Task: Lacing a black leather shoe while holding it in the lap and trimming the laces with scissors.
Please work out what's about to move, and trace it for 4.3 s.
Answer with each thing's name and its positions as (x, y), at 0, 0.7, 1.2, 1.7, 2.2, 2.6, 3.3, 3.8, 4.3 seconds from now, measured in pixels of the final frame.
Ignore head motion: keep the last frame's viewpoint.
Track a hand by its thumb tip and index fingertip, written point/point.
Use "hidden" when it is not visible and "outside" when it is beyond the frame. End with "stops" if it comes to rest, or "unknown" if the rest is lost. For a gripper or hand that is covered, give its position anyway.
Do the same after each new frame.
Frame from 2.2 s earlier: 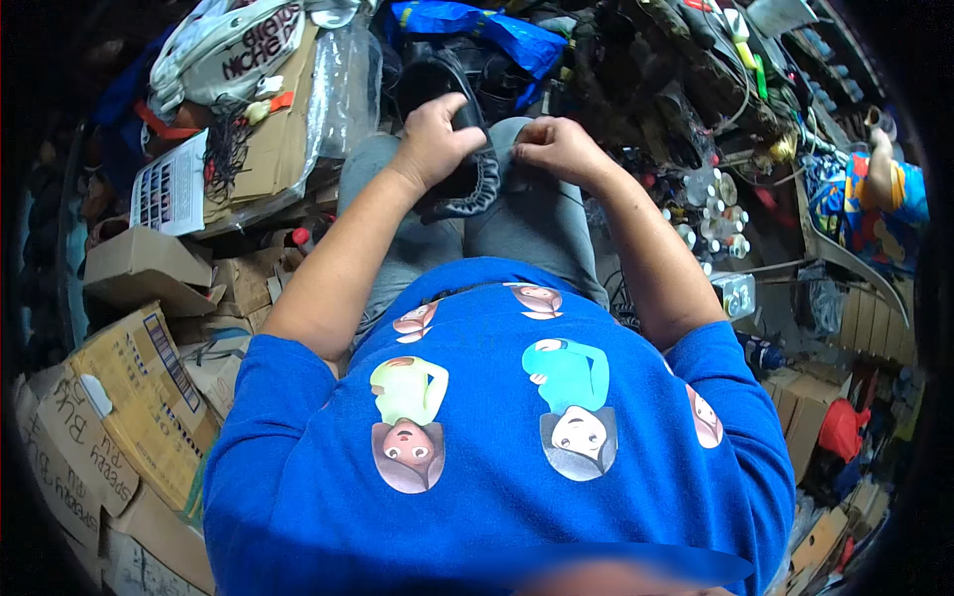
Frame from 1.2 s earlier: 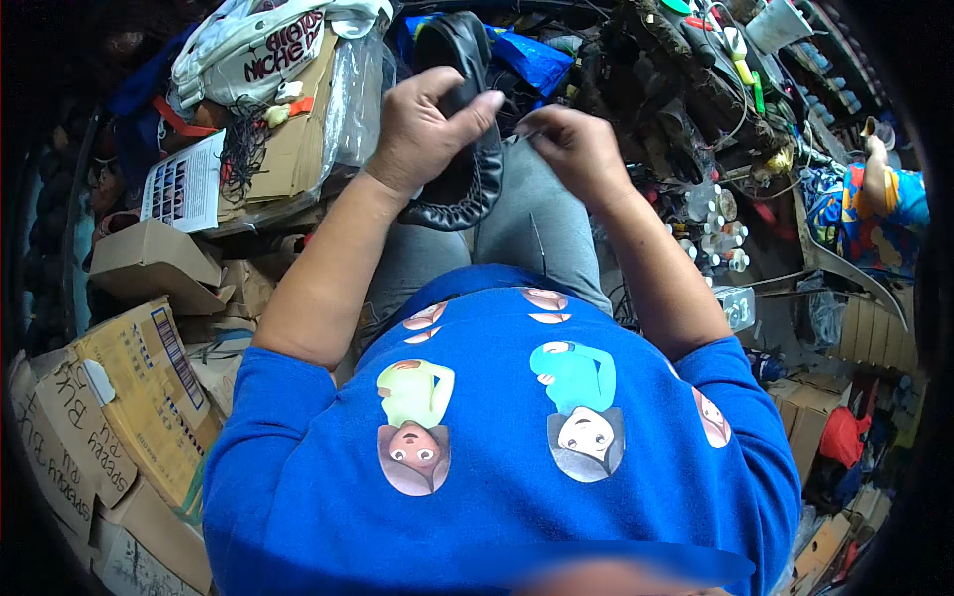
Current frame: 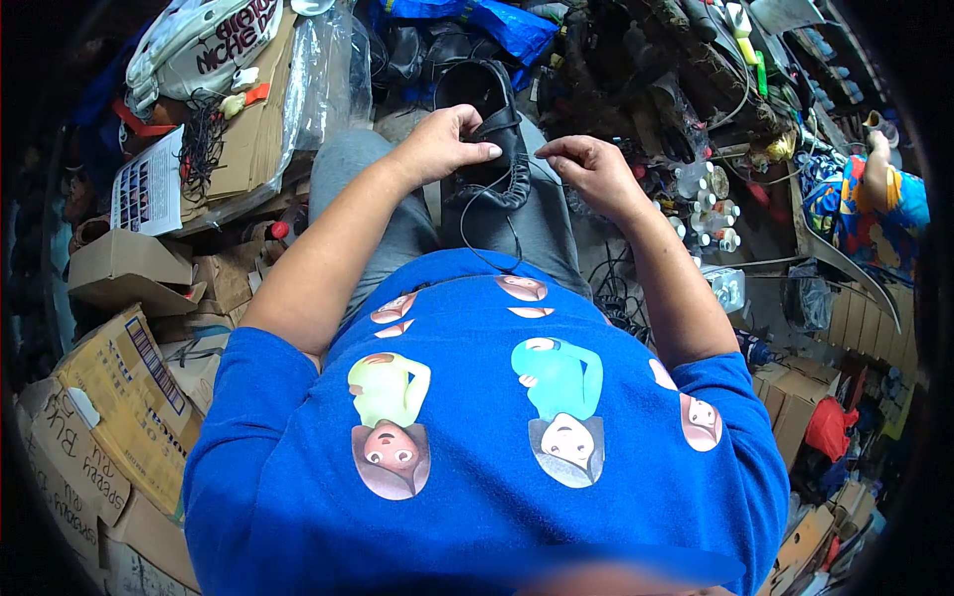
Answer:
black leather shoe: (483, 134) (499, 143) (507, 143) (507, 143) (503, 141) (501, 136) (486, 135) stops
black thread: (477, 223) (518, 218) (533, 218) (536, 217) (533, 216) (531, 219) (512, 221) (517, 230) (508, 140)
metal needle: (535, 158) (546, 157) (554, 160) (556, 159) (552, 166) (523, 159) (474, 150) (492, 144) (509, 138)
left hand: (499, 153)/(486, 138) (522, 149)/(553, 142) (534, 151)/(560, 143) (532, 151)/(557, 143) (528, 152)/(552, 143) (522, 144)/(532, 133) (438, 142)/(443, 139) (374, 47)/(375, 57) (485, 143)/(498, 137)
right hand: (554, 162)/(542, 154) (556, 171)/(548, 164) (564, 168)/(559, 162) (565, 167)/(559, 157) (559, 171)/(552, 162) (569, 171)/(571, 170) (515, 174)/(514, 108) (514, 175)/(508, 106) (527, 145)/(534, 114)

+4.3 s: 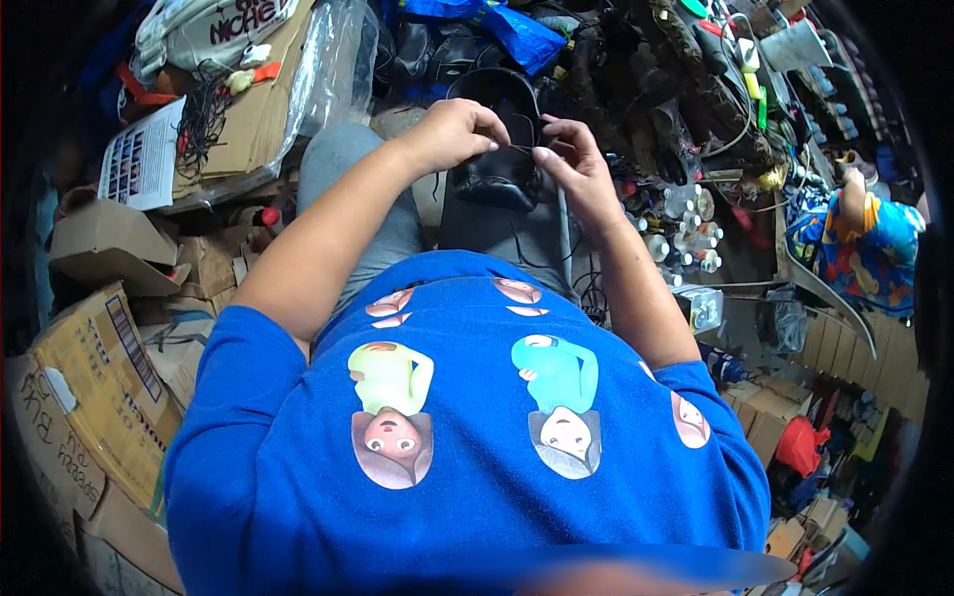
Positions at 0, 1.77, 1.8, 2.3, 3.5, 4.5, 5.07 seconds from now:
black leather shoe: (496, 143) (493, 151) (495, 152) (495, 139) (501, 153) (526, 156) (526, 150)
black thread: (514, 148) (561, 156) (566, 156) (546, 223) (561, 245) (553, 269) (553, 263)
metal needle: (516, 146) (612, 155) (625, 154) hidden hidden hidden hidden
left hand: (491, 149)/(504, 144) (533, 148)/(518, 135) (532, 148)/(517, 137) (517, 158)/(511, 155) (521, 164)/(528, 148) (548, 158)/(563, 153) (548, 153)/(559, 144)
right hand: (533, 155)/(543, 125) (648, 155)/(640, 157) (651, 153)/(642, 154) (607, 169)/(604, 160) (546, 175)/(545, 166) (576, 191)/(570, 176) (580, 181)/(579, 174)

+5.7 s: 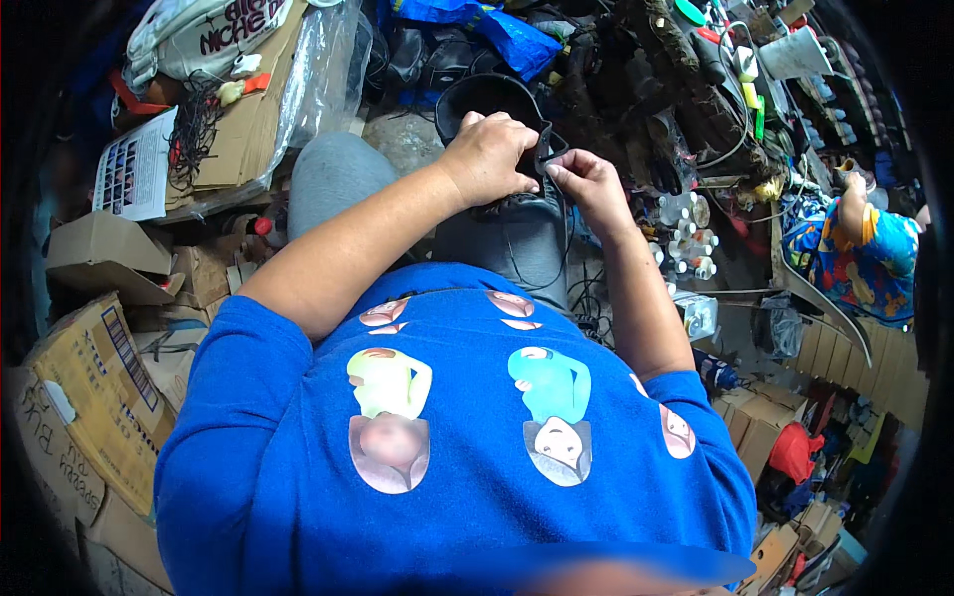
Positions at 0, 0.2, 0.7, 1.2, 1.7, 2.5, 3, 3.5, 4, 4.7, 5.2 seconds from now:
black leather shoe: (496, 146) (501, 145) (501, 150) (475, 164) (455, 169) (449, 167) (450, 173) (448, 176) (448, 172) (402, 251) (402, 251)
black thread: (544, 276) (542, 281) (522, 266) (512, 280) (505, 251) (560, 169) (353, 161) (352, 160) (352, 161) hidden hidden
metal needle: hidden hidden (467, 143) hidden hidden hidden (489, 184) (491, 180) hidden hidden hidden
left hand: (530, 188)/(523, 159) (516, 166)/(517, 156) (440, 137)/(448, 134) (356, 54)/(354, 60) (485, 168)/(465, 156) (477, 172)/(474, 171) (466, 181)/(458, 180) (451, 184)/(467, 166) (464, 179)/(477, 177) (387, 169)/(403, 153) (407, 225)/(399, 213)
right hand: (550, 171)/(552, 171) (546, 179)/(550, 140) (526, 186)/(524, 123) (496, 186)/(488, 122) (536, 215)/(535, 212) (687, 179)/(677, 158) (511, 201)/(503, 185) (504, 198)/(499, 185) (490, 194)/(491, 142) (474, 188)/(475, 151) (573, 151)/(562, 135)

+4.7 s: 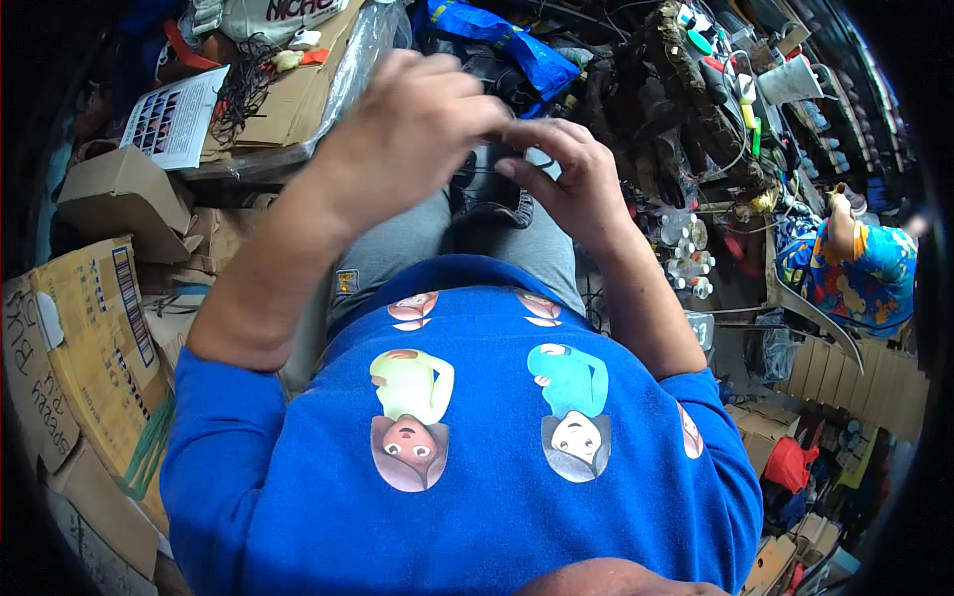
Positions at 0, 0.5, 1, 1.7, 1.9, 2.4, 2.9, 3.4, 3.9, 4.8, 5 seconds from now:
black thread: hidden hidden (601, 125) (548, 113) (517, 94) (534, 169) (538, 156) (695, 158) (562, 155) (532, 197) (509, 192)
left hand: (453, 134)/(470, 121) (460, 190)/(450, 181) (637, 74)/(644, 71) (553, 33)/(575, 44) (420, 1)/(437, 11) (437, 149)/(414, 141) (385, 87)/(426, 77) (629, 136)/(626, 149) (571, 90)/(592, 97) (413, 155)/(393, 148) (442, 141)/(448, 121)
right hand: (520, 166)/(525, 134) (606, 143)/(596, 130) (581, 170)/(567, 157) (584, 69)/(585, 52) (640, 68)/(600, 74) (617, 210)/(634, 221) (647, 170)/(633, 143) (658, 192)/(636, 182) (607, 139)/(601, 114) (617, 245)/(627, 252) (683, 214)/(650, 210)

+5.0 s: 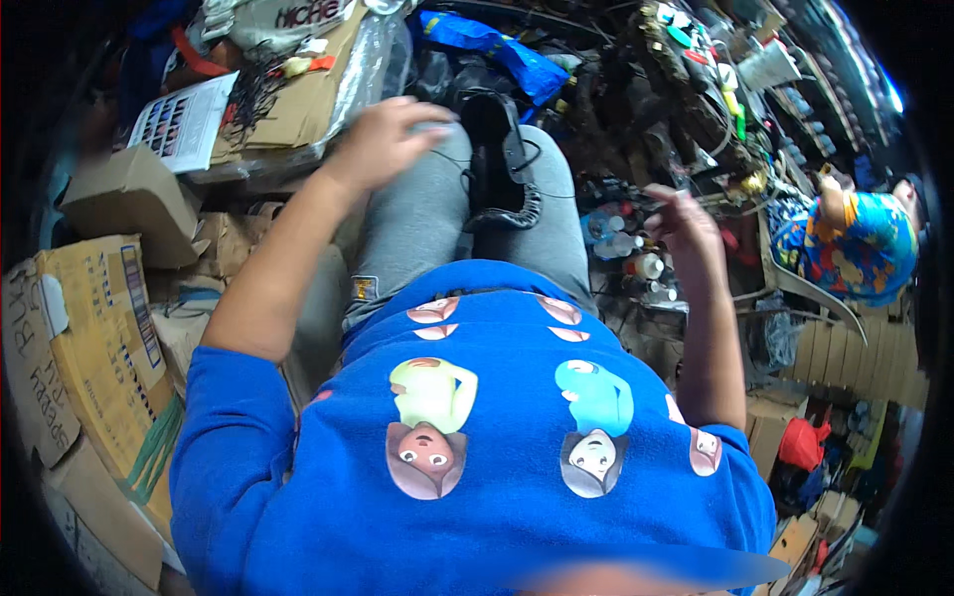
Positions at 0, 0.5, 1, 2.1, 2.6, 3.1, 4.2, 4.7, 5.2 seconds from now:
black thread: (514, 182) (429, 161) (390, 186) (332, 203) (486, 185) (386, 157) (503, 166) hidden hidden
blue-handled scissors: hidden hidden hidden hidden hidden (681, 185) (550, 215) (612, 245) (600, 305)
left hand: (450, 135)/(454, 118) (317, 155)/(334, 149) (363, 228)/(369, 239) (317, 203)/(307, 208) (457, 183)/(454, 171) (506, 165)/(504, 148) (482, 173)/(520, 154) (416, 104)/(444, 73) (390, 89)/(400, 64)
right hand: (678, 193)/(647, 193) (719, 104)/(664, 80) (634, 204)/(623, 204) (621, 263)/(623, 269) (652, 185)/(661, 170) (684, 200)/(686, 200) (554, 221)/(545, 237) (620, 263)/(609, 259) (599, 326)/(603, 322)

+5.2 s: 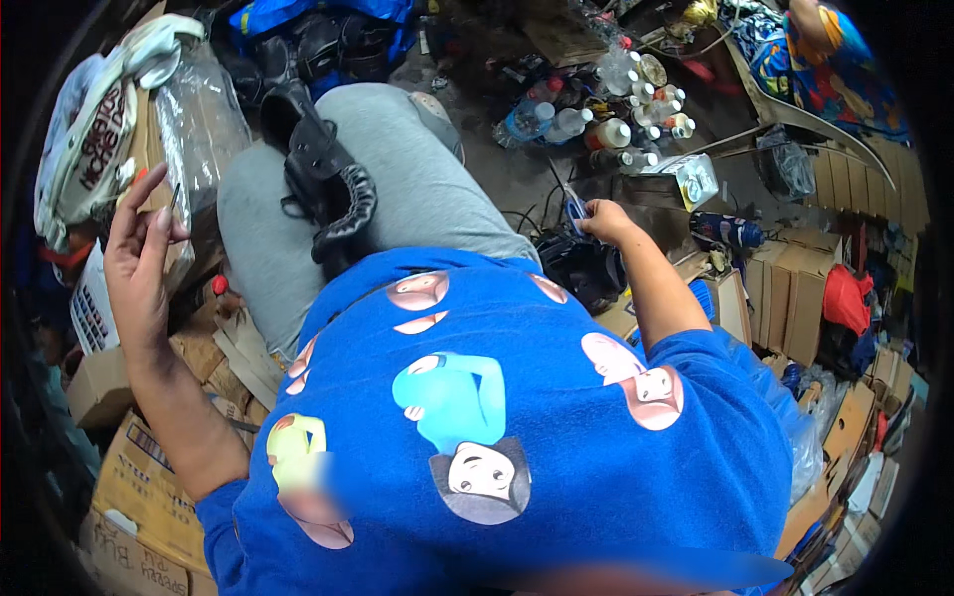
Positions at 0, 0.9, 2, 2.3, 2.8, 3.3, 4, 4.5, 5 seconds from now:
metal needle: hidden hidden (180, 131) (187, 141) (204, 120) (213, 144) (227, 150) hidden hidden
black thread: hidden hidden (242, 171) (247, 168) (256, 152) (274, 158) (279, 164) (218, 205) (130, 158)
left hand: (164, 209)/(161, 169) (261, 113)/(230, 53) (169, 145)/(173, 136) (184, 152)/(184, 163) (197, 136)/(202, 118) (213, 155)/(207, 142) (220, 166)/(216, 154) (142, 171)/(131, 165) (89, 228)/(97, 203)
right hand: (577, 226)/(582, 218) (524, 41)/(525, 36) (217, 103)/(218, 118) (202, 142)/(200, 126) (220, 111)/(221, 107) (243, 133)/(247, 124) (248, 138)/(252, 135) (253, 187)/(265, 182) (222, 89)/(207, 80)

